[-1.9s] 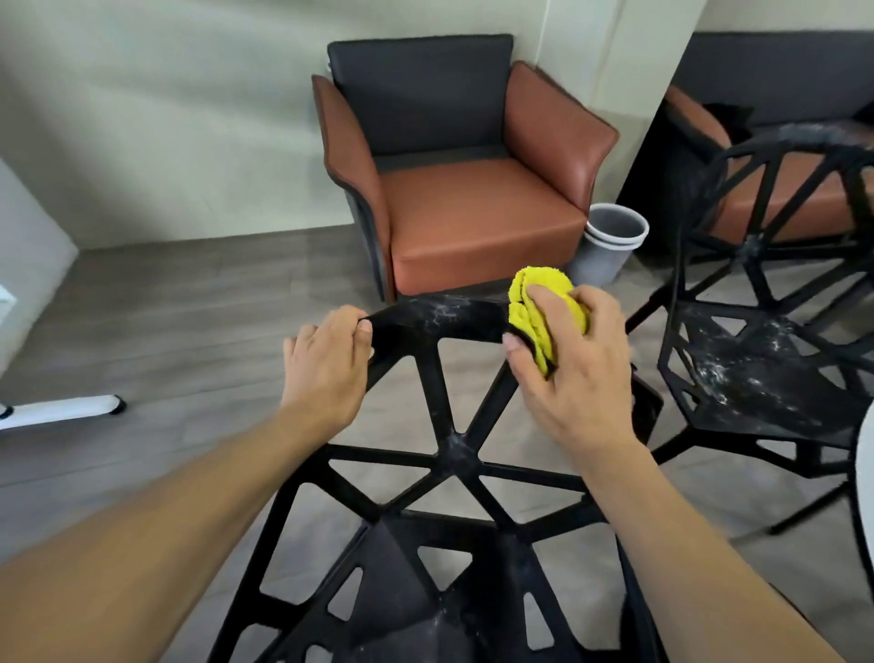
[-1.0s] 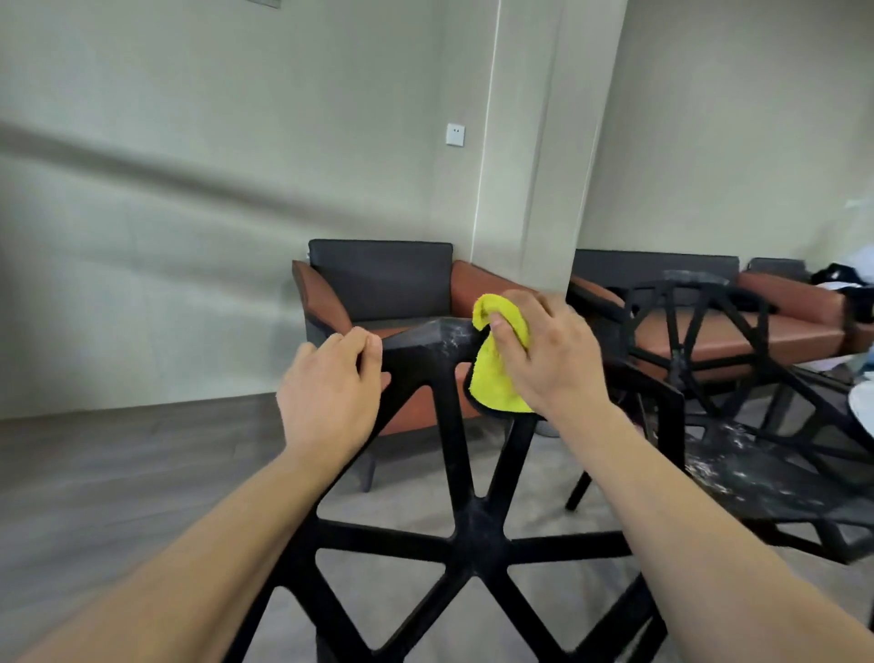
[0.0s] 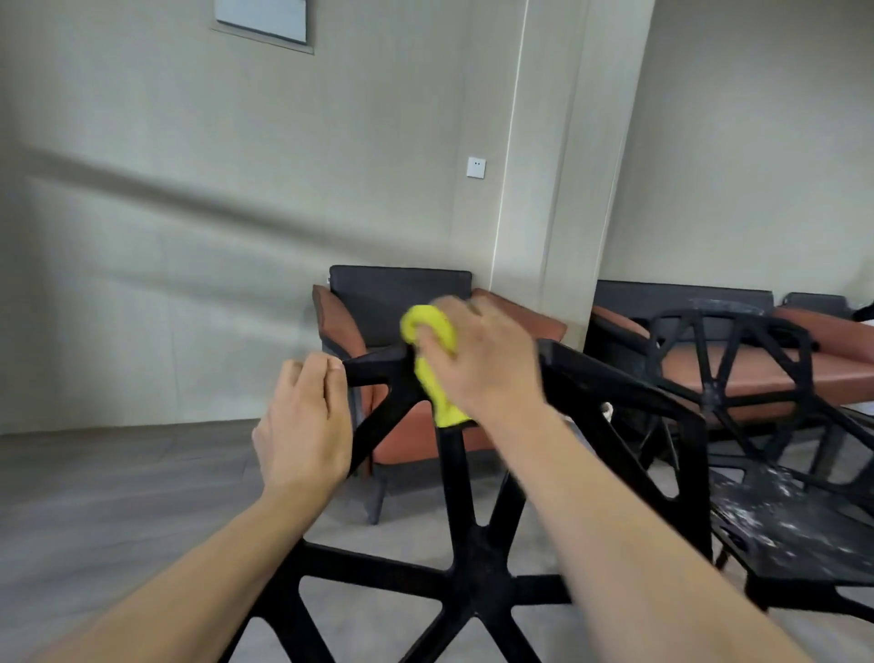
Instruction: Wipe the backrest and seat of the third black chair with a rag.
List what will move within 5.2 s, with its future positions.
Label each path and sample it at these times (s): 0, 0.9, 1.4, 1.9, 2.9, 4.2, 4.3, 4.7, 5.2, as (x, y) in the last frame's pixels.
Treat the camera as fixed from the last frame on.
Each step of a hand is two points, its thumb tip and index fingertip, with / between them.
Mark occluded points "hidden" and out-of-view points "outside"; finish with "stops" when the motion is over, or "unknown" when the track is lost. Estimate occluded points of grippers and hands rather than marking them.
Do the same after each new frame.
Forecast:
yellow rag: (434, 361) (709, 484) (358, 363) (536, 360) (307, 450) (426, 410) (431, 427) (454, 507) (474, 563)
left hand: (328, 363)/(337, 380) (330, 352)/(332, 380) (325, 357)/(331, 375) (330, 350)/(332, 373) (260, 501)/(292, 504) (272, 499)/(294, 501) (273, 498)/(295, 502) (280, 502)/(292, 514) (323, 528)/(315, 456)
right hand: (421, 326)/(434, 314) (740, 445)/(739, 436) (337, 342)/(350, 320) (538, 317)/(560, 321) (317, 473)/(295, 435) (442, 407)/(432, 359) (445, 438)/(430, 391) (482, 497)/(465, 463) (488, 576)/(461, 539)

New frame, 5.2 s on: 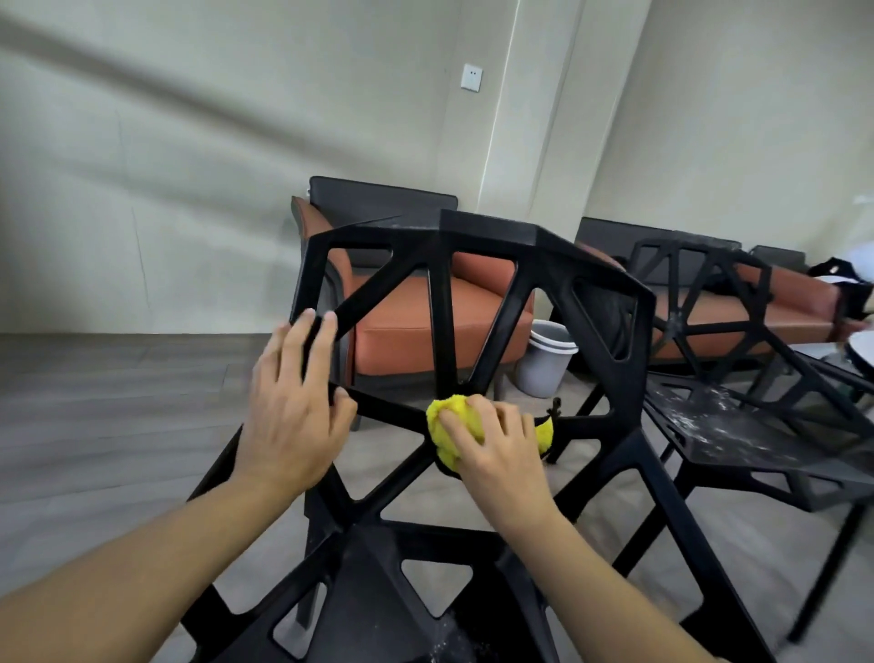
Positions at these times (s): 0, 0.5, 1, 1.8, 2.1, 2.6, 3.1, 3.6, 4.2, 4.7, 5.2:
yellow rag: (462, 429) (515, 290) (499, 364) (465, 411) (379, 347) (302, 389) (288, 389) (416, 416) (385, 450) (444, 446) (454, 406)
left hand: (332, 385)/(323, 323) (418, 421)/(418, 409) (412, 424)/(416, 412) (374, 435)/(402, 388) (243, 443)/(244, 427) (244, 439)/(250, 434) (244, 438)/(244, 439) (242, 439)/(237, 440) (242, 438)/(239, 441) (242, 438)/(240, 438) (342, 448)/(367, 392)
right hand: (473, 440)/(452, 409) (517, 297)/(527, 254) (516, 368)/(508, 333) (467, 415)/(471, 372) (384, 363)/(382, 314) (314, 418)/(301, 369) (301, 411)/(284, 354) (436, 420)/(419, 386) (380, 466)/(398, 424) (451, 463)/(448, 424) (466, 428)/(459, 387)

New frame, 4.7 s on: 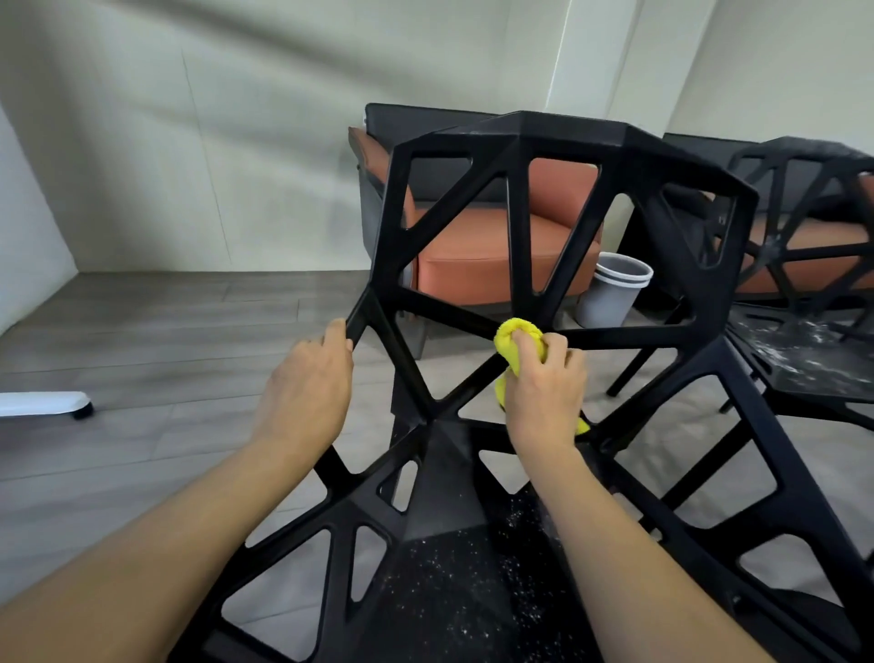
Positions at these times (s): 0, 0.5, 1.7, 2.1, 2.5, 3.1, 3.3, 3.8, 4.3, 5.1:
yellow rag: (519, 358) (531, 319) (563, 322) (552, 318) (564, 416) (602, 339) (643, 229) (626, 216) (630, 328) (573, 331)
left hand: (344, 339)/(341, 341) (429, 353)/(450, 303) (503, 340)/(491, 322) (489, 339)/(496, 315) (486, 342)/(498, 314) (491, 347)/(491, 323) (487, 351)/(488, 325) (490, 348)/(491, 323) (487, 348)/(491, 321) (488, 344)/(501, 308)
right hand: (525, 375)/(523, 338) (542, 340)/(537, 301) (574, 338)/(570, 305) (563, 336)/(553, 307) (582, 441)/(569, 412) (613, 348)/(610, 321) (645, 231)/(678, 176) (652, 224)/(658, 180) (637, 333)/(661, 302) (594, 347)/(593, 332)

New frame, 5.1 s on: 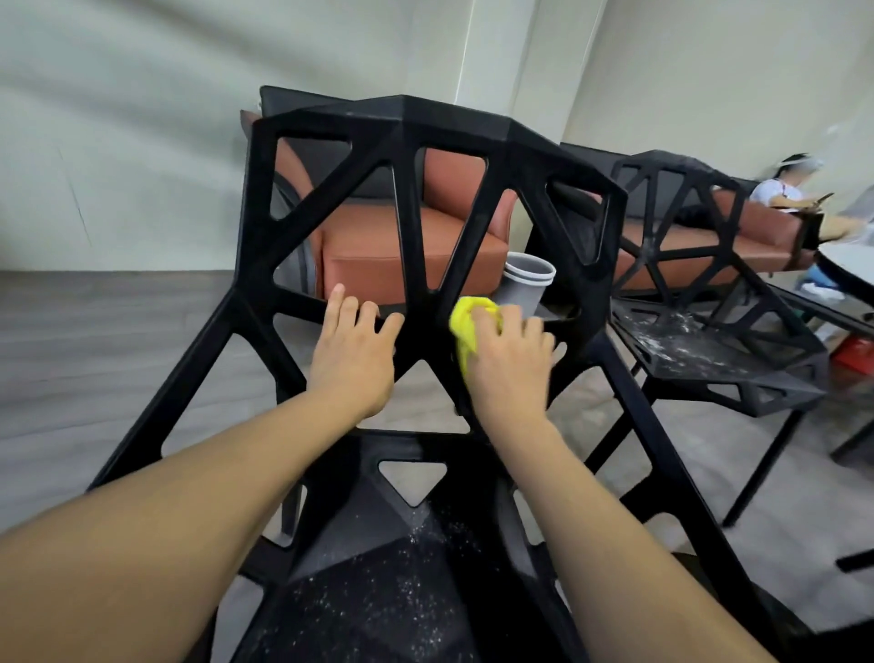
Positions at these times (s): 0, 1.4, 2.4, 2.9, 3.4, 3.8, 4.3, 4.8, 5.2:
yellow rag: (471, 331) (330, 415) (479, 462) (360, 464) (302, 499) (239, 334) (147, 361) (251, 415) (318, 395)
left hand: (383, 348)/(396, 308) (160, 418)/(161, 344) (280, 517)/(287, 469) (287, 512)/(301, 444) (90, 498)/(115, 424) (14, 497)/(65, 491) outside/(60, 500) (10, 498)/(70, 488) (16, 532)/(57, 465)
right hand: (492, 346)/(490, 332) (355, 436)/(349, 413) (489, 442)/(486, 423) (357, 447)/(364, 430) (292, 479)/(309, 457) (246, 323)/(249, 282) (172, 397)/(167, 344) (260, 392)/(273, 364) (305, 428)/(320, 395)

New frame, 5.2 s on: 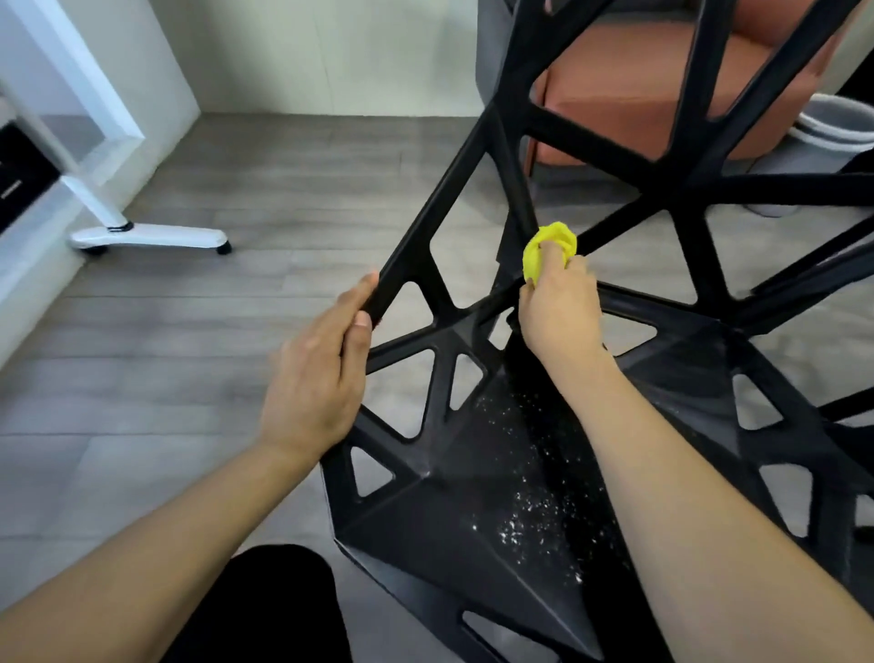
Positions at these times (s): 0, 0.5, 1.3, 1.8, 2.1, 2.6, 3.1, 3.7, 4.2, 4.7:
yellow rag: (549, 254) (469, 301) (640, 353) (705, 392) (509, 393) (750, 520) (414, 485) (403, 458) (551, 296) (460, 358)
left hand: (357, 314)/(372, 272) (359, 317)/(375, 273) (445, 413)/(443, 388) (418, 402)/(422, 373) (396, 412)/(404, 395) (393, 407)/(402, 392) (384, 407)/(396, 396) (384, 406)/(396, 399) (379, 408)/(395, 405) (389, 395)/(393, 354)
right hand: (531, 285)/(551, 255) (445, 325)/(469, 308) (639, 376)/(646, 352) (697, 429)/(714, 411) (518, 427)/(522, 395) (765, 562)/(773, 526) (395, 540)/(431, 496) (365, 512)/(396, 459) (542, 325)/(561, 302) (463, 399)/(467, 355)

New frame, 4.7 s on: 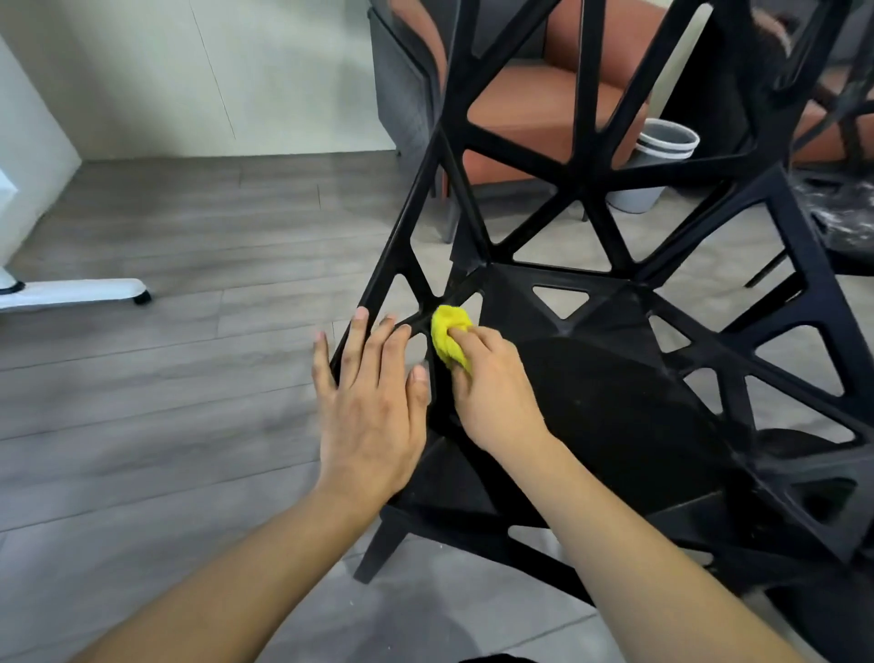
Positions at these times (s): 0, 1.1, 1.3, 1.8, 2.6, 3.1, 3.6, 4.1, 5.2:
yellow rag: (451, 335) (395, 348) (383, 371) (620, 391) (488, 307) (572, 273) (609, 279) (597, 283) (608, 303)
left hand: (411, 364)/(401, 334) (357, 328)/(372, 292) (358, 317)/(375, 291) (442, 378)/(436, 351) (456, 401)/(439, 379) (513, 352)/(503, 316) stops
right hand: (461, 368)/(456, 332) (405, 377)/(396, 345) (393, 409)/(379, 365) (616, 410)/(634, 399) (497, 338)/(492, 307) (583, 289)/(587, 274) (623, 305)/(628, 282) (611, 290)/(625, 287) (614, 322)/(613, 309)

